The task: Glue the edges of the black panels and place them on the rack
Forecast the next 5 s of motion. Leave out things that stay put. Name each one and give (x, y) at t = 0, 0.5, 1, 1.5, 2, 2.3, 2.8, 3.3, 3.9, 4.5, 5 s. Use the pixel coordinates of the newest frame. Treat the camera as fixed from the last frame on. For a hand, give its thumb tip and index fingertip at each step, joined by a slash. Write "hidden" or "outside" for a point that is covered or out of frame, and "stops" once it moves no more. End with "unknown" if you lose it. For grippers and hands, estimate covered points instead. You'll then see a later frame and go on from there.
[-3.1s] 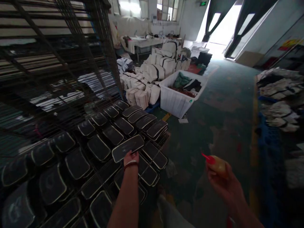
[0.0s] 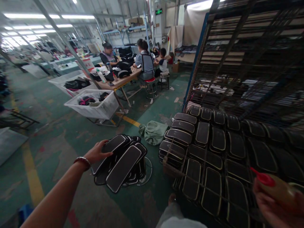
glue bottle with red nozzle: hidden (271, 190) (284, 196) outside outside hidden hidden outside outside outside outside
black panel with white edging: (109, 153) (102, 152) (104, 158) (246, 204) outside outside (285, 218) (298, 214) (269, 201) (269, 193) (241, 172)
left hand: (112, 153)/(109, 143) (108, 150)/(102, 139) (107, 153)/(105, 146) (245, 189)/(241, 176) outside (301, 213)/(287, 195) (289, 197)/(268, 176) (302, 202)/(282, 178) (282, 187)/(253, 164) (275, 179)/(259, 162) (236, 158)/(238, 153)

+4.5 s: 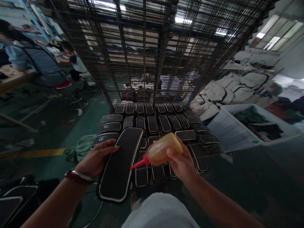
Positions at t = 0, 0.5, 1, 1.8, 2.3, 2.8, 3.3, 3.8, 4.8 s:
glue bottle with red nozzle: (162, 150) (158, 155) (167, 146) (166, 145) (146, 155) (157, 154) (160, 156) (189, 125) (181, 136)
black panel with white edging: (122, 163) (118, 155) (120, 152) (122, 147) (129, 148) (135, 148) (136, 151) (130, 163) (132, 164)
left hand: (123, 150)/(120, 143) (114, 146)/(114, 142) unknown
right hand: (168, 150)/(167, 139) (164, 158)/(163, 142) (172, 150)/(175, 135) (170, 148)/(173, 134) (155, 149)/(149, 148) (164, 146)/(155, 146) (167, 147)/(159, 147) (197, 124)/(193, 115) (187, 135)/(186, 131)

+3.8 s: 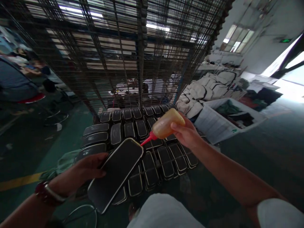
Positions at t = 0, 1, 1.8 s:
glue bottle with red nozzle: (166, 125) (162, 137) (152, 157)
left hand: (102, 174)/(115, 154) (112, 171)/(118, 160) (113, 165)/(115, 155)
right hand: (171, 123)/(170, 116) (167, 134)/(167, 131) (157, 159)/(156, 145)

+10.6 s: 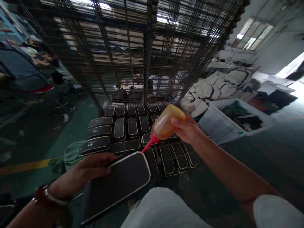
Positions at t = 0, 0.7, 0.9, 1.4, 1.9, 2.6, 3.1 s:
glue bottle with red nozzle: (167, 124) (166, 127) (167, 128) (168, 130) (167, 126) (156, 146) (152, 159)
black panel with white edging: (117, 185) (116, 185) (115, 184) (113, 176) (116, 172) (116, 169) (113, 164)
left hand: (116, 170)/(120, 162) (117, 170)/(119, 163) (113, 166)/(117, 161) (111, 163)/(112, 159) (115, 160)/(112, 154) (114, 157)/(110, 151) (109, 155)/(107, 149)
right hand: (171, 120)/(167, 114) (171, 123)/(167, 118) (171, 125)/(167, 119) (174, 126)/(169, 121) (171, 121)/(171, 121) (162, 142)/(160, 136) (156, 159)/(154, 146)

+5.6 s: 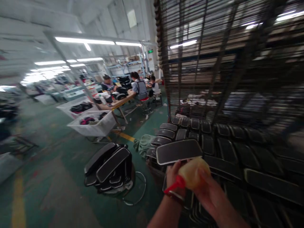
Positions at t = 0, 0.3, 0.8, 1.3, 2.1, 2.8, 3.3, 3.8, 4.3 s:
glue bottle with red nozzle: (193, 175) (206, 170) (208, 174) (220, 159) (242, 144) (241, 147) (229, 157) (221, 164) (218, 169)
black panel with white edging: (179, 152) (184, 152) (181, 158) (176, 154) (177, 162) (180, 160) (180, 161) (178, 161) (177, 154)
left hand: (183, 160)/(182, 164) (165, 172)/(162, 174) (173, 147)/(172, 145) (174, 155)/(179, 152) (174, 159)/(182, 154) (177, 157)/(182, 152) (180, 158)/(183, 153) (180, 155)/(183, 151) (177, 150)/(178, 145)
right hand: (200, 171)/(195, 167) (211, 162)/(201, 160) (210, 163)/(204, 157) (229, 152)/(217, 149) (251, 144)/(247, 135) (249, 145)/(249, 145) (238, 156)/(238, 154) (228, 165)/(226, 158) (225, 172)/(223, 162)

